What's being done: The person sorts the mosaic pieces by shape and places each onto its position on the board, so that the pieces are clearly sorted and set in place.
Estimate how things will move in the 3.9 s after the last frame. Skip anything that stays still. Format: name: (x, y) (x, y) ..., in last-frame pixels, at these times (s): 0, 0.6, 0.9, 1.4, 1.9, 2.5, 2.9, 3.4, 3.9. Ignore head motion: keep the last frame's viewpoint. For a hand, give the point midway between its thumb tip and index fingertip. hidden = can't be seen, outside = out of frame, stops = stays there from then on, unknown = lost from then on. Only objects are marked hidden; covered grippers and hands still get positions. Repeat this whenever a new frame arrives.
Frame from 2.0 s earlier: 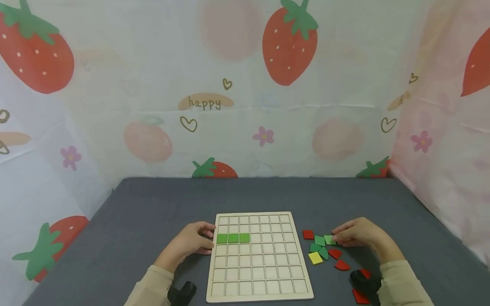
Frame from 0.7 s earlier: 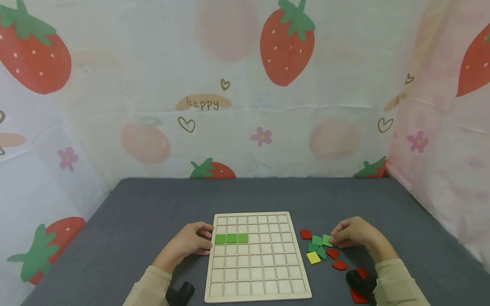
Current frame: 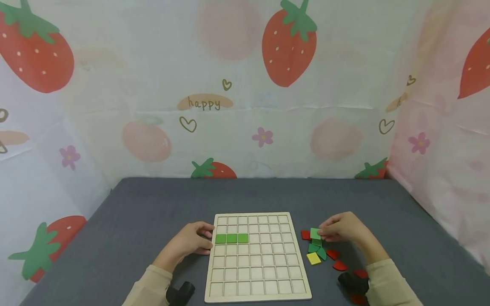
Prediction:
light green square tile: (315, 234) (289, 232) (277, 234) (263, 234) (257, 235) (255, 237) stops
right hand: (310, 226) (286, 224) (275, 224) (262, 225) (255, 226) (253, 228) (252, 228) (253, 229) (255, 224)

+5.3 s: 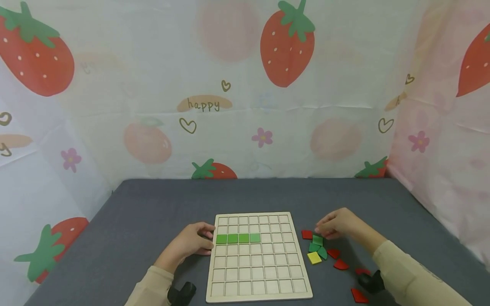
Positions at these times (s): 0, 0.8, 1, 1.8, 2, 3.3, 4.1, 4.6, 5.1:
green square tile: (318, 240) (318, 240) (318, 240) (319, 241) (320, 237) (287, 234) (270, 236) (268, 237) (266, 236)
right hand: (308, 224) (312, 233) (311, 234) (314, 235) (313, 231) (281, 225) (267, 227) (264, 228) (263, 229)

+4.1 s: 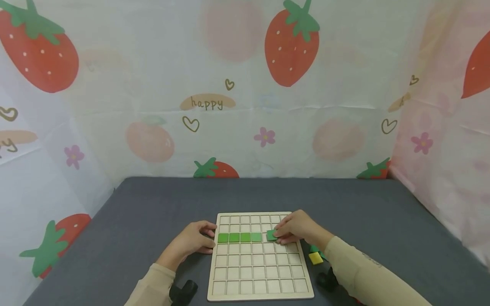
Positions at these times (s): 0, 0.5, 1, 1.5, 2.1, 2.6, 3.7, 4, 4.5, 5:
red square tile: (309, 234) (309, 234) (309, 234) (309, 234) (309, 234) (309, 234) (308, 234) (309, 233) (306, 231) (294, 230)
right hand: (269, 227) (266, 227) (265, 228) (265, 229) (288, 216) (301, 220) (303, 229) (304, 229) (300, 224) (289, 222)

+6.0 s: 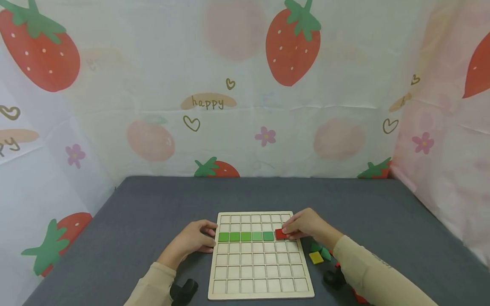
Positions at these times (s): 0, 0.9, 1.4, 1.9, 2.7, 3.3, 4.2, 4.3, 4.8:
right hand: (277, 224) (275, 227) (275, 228) (275, 228) (305, 224) (322, 237) (313, 248) (312, 249) (309, 250)

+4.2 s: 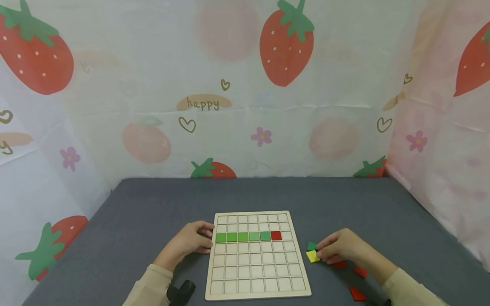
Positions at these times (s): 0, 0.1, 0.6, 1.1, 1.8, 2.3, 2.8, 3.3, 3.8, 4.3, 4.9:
yellow square tile: (313, 256) (313, 256) (312, 257) (310, 258) (308, 247) (296, 236) (290, 234) stops
right hand: (309, 247) (309, 248) (305, 249) (305, 251) (303, 239) (291, 228) (285, 225) (283, 226) (283, 227) (285, 222) (282, 229)

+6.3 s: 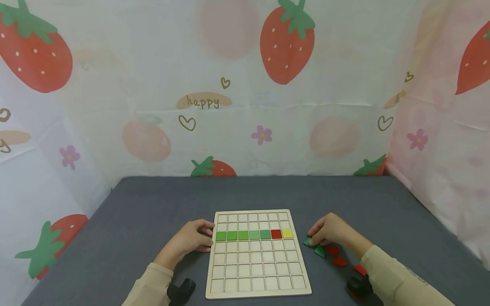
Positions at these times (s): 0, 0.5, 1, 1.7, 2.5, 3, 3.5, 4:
green quarter-circle tile: (309, 242) (310, 244) (297, 235) (258, 236) (234, 241) (225, 243) (221, 244) (220, 245)
right hand: (302, 235) (304, 236) (291, 227) (256, 227) (233, 232) (225, 234) (221, 236) (222, 237)

